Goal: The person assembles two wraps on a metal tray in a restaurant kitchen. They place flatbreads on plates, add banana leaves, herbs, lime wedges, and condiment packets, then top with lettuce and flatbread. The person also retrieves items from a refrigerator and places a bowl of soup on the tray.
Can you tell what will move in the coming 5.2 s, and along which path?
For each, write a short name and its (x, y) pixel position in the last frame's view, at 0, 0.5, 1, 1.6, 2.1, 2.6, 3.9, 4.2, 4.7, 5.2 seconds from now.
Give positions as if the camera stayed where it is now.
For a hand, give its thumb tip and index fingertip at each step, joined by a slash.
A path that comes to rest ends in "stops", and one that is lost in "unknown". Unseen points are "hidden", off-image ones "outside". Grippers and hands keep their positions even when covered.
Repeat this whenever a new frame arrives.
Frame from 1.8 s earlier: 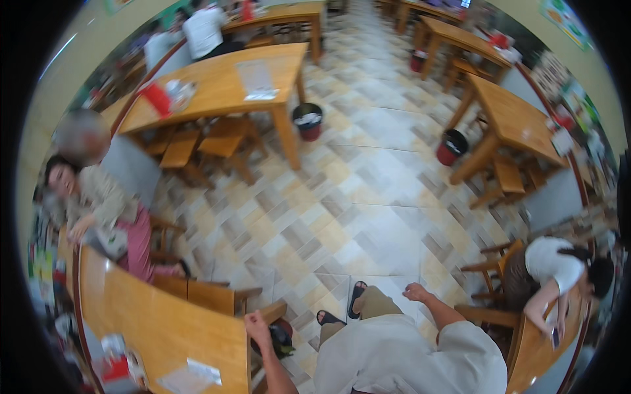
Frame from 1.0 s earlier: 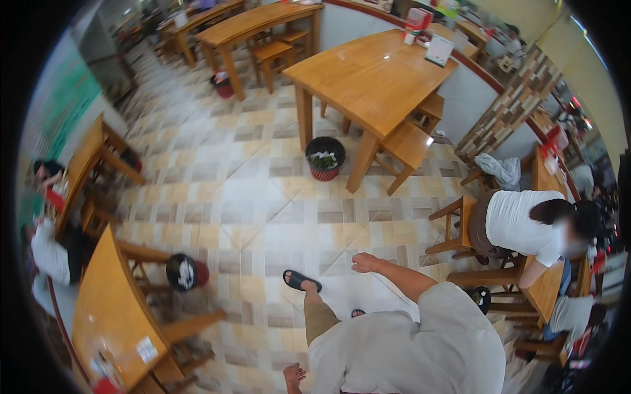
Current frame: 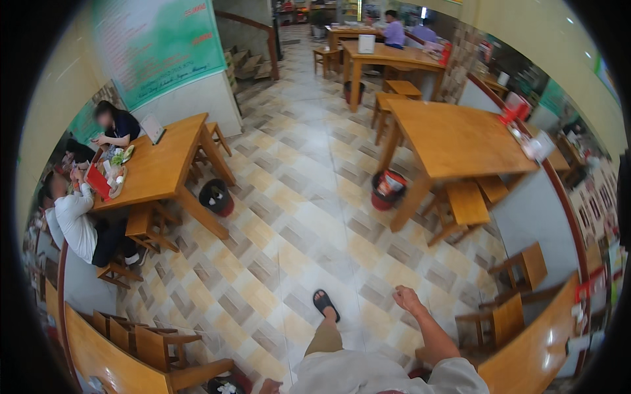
left hand: (282, 376)/(279, 380) (285, 176)/(282, 180) (275, 167)/(274, 172) (282, 109)/(281, 110) (278, 68)/(276, 71) (281, 65)/(280, 67) (286, 38)/(285, 39) (285, 34)/(285, 35) (282, 36)/(281, 37) (281, 27)/(281, 28)
right hand: (393, 300)/(396, 295) (382, 253)/(386, 255) (350, 124)/(353, 126) (340, 98)/(343, 100) (324, 78)/(326, 80) (315, 50)/(317, 51) (310, 35)/(311, 36) (312, 38)/(313, 40) (302, 26)/(303, 27) (301, 29)/(303, 30)

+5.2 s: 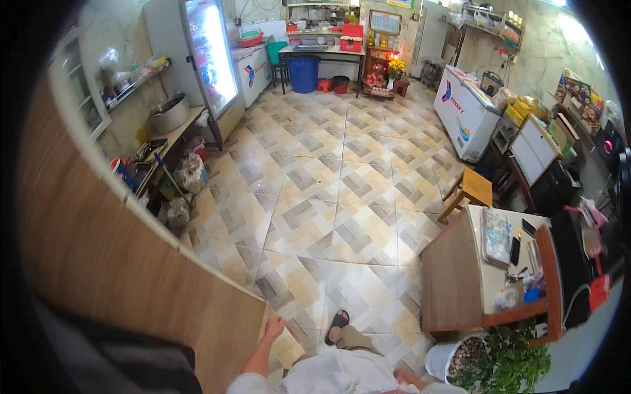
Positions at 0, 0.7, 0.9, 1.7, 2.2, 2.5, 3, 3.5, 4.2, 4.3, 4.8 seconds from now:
shiny metal tray: (312, 46) (312, 46) (312, 46) (312, 46) (312, 46) (312, 46) (307, 48) (281, 44) (231, 62) (228, 65) (236, 49)
left hand: (284, 324)/(282, 326) (268, 193)/(269, 198) (275, 167)/(275, 172) (281, 91)/(279, 96) (283, 100)/(282, 103) (289, 73)/(289, 76) (299, 54)/(300, 57) (276, 51)/(274, 53) (227, 59)/(226, 62) (223, 61)/(221, 64) (251, 37)/(252, 39)
right hand: (386, 370)/(391, 370) (368, 253)/(370, 252) (371, 223)/(373, 226) (343, 127)/(345, 129) (329, 74)/(331, 75) (329, 59)/(332, 59) (327, 53)/(329, 56) (300, 46)/(300, 48) (260, 45)/(260, 48) (265, 41)/(264, 44) (266, 38)/(266, 42)

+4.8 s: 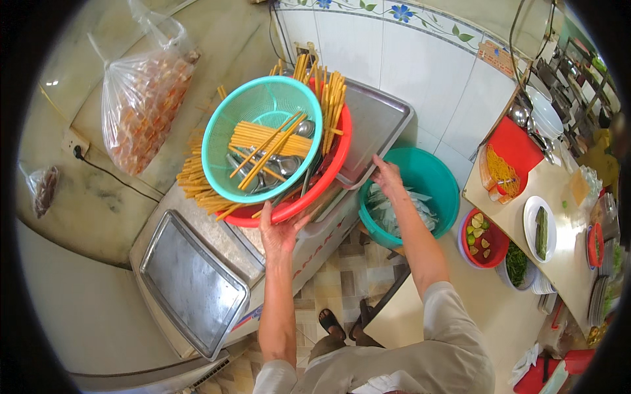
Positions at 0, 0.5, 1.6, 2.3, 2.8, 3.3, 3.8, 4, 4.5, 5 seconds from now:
dull gray metal tray: (367, 128) (360, 106) (488, 231) (456, 324) (463, 328) (462, 323) (460, 326) (470, 325) stops
small beige plate: hidden hidden (566, 215) (566, 215) (566, 215) (566, 215) (554, 224) (555, 224) (571, 249) (503, 331)
square sesame flatbread cracker: hidden hidden hidden hidden hidden (569, 158) (558, 220) (557, 222) (574, 248) (516, 326)
banana leaf wrapped roll: (541, 232) (541, 232) (541, 232) (541, 232) (541, 232) (541, 232) (541, 232) (541, 232) (541, 232) (528, 231)
left hand: (269, 205)/(281, 198) (250, 212)/(256, 203) (254, 198)/(266, 194) (390, 307)/(380, 313) (404, 337)/(395, 342) (398, 341)/(395, 338) (401, 338)/(394, 338) (411, 322)/(403, 315) (530, 243)/(526, 226) (532, 221)/(525, 203)
right hand: (374, 154)/(373, 160) (381, 150)/(376, 146) (488, 341)/(487, 339) (485, 367)/(483, 368) (498, 357)/(498, 358) (582, 216)/(583, 215) (568, 232)/(566, 234) (566, 231)/(564, 235) (579, 257)/(579, 251) (514, 334)/(514, 327)

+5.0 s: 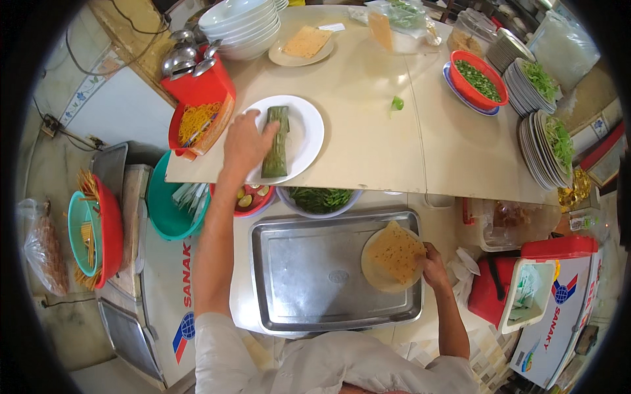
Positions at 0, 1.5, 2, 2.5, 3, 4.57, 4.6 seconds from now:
small beige plate: (301, 48) (349, 57) (291, 268) stops
square sesame flatbread cracker: (395, 253) (383, 258) stops
square sesame flatbread cracker: (307, 41) (358, 33) (307, 239) (305, 252) (296, 257) stops
banana leaf wrapped roll: (276, 142) (231, 134) (245, 271) (279, 258) (287, 282) stops
clear plastic bag of takeaway food: (401, 26) (401, 26) (401, 26) (401, 26) (401, 26) (436, 123) (439, 127)
left hand: (275, 125)/(256, 113) (245, 165)/(210, 139) (258, 289)/(235, 272) (290, 274)/(273, 257) (264, 265)/(244, 247) (346, 146)/(327, 112) (360, 137)/(341, 99)
right hand: (416, 255)/(415, 244) (368, 49)/(371, 45) (312, 263)/(314, 248) (324, 251)/(321, 248) (298, 279)/(296, 270) (482, 157)/(486, 157) (483, 170)/(486, 168)

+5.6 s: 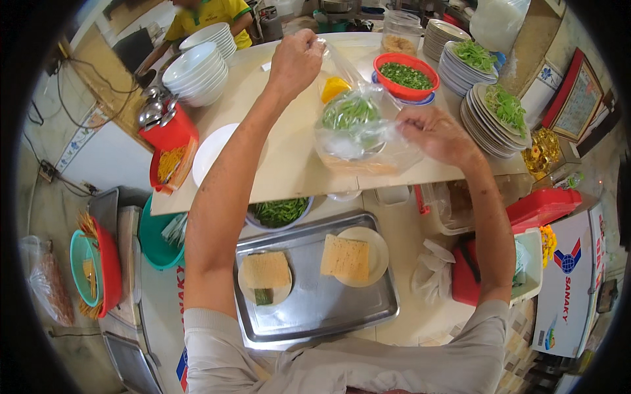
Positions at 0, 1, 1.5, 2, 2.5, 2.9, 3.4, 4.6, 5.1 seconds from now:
dull gray metal tray: (315, 278) (315, 278) (317, 272) (336, 280) (331, 288) stops
clear plastic bag of takeaway food: (357, 130) (276, 356) (212, 352) (210, 312) (205, 302) (204, 302) (211, 300) (222, 301) (220, 301)
small bunch of green chilies: hidden hidden hidden hidden hidden hidden (304, 195) (254, 299) (249, 309)
left hand: (321, 43)/(317, 44) (239, 353)/(245, 359) (155, 364)/(161, 366) (152, 334)/(157, 336) (183, 339)/(186, 340) (201, 343)/(198, 342) (234, 327)/(213, 320) (260, 327)/(257, 323) (260, 331)/(261, 329)
right hand: (398, 131)/(400, 132) (350, 308)/(347, 305) (361, 325)/(361, 319) (390, 324)/(393, 319) (302, 209)/(301, 195) (311, 197)/(310, 192) (291, 191)/(292, 191) (238, 306)/(240, 307) (267, 310)/(269, 308)

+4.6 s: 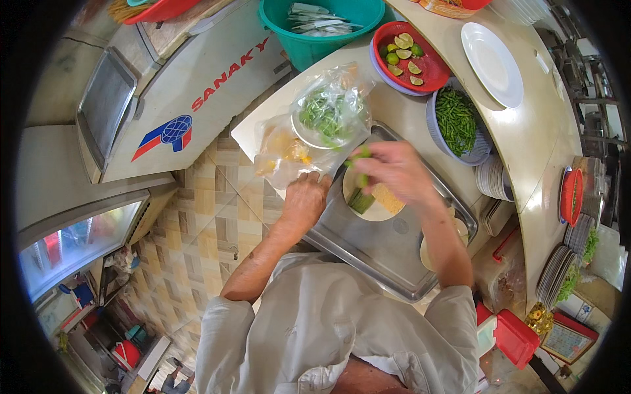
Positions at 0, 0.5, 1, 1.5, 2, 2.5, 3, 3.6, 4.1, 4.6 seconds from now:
clear plastic bag of takeaway food: (317, 126) (319, 125) (310, 119) (313, 123) (312, 123) (314, 126) (316, 129) (317, 123) (316, 124) (329, 132)
small bunch of green chilies: (361, 164) (318, 156) (318, 156) (318, 156) (318, 156) (318, 156) hidden hidden hidden hidden
lime wedge: hidden hidden hidden hidden hidden hidden (413, 80) (398, 70) (313, 156) hidden
left hand: (320, 189)/(323, 182) (315, 193)/(319, 191) (298, 174)/(297, 164) (306, 188)/(300, 167) (315, 186)/(311, 169) (312, 194)/(314, 192) (321, 200)/(318, 194) (291, 189)/(257, 163) (272, 182)/(252, 161) (285, 186)/(292, 172)
right hand: (362, 164)/(355, 163) (374, 196)/(373, 193) (507, 280)/(504, 280) (505, 256)/(506, 256) (510, 278)/(515, 278) (355, 212)/(358, 193) (427, 106)/(430, 97) (393, 68)/(405, 68) (318, 168)/(318, 156) (327, 36)/(327, 33)

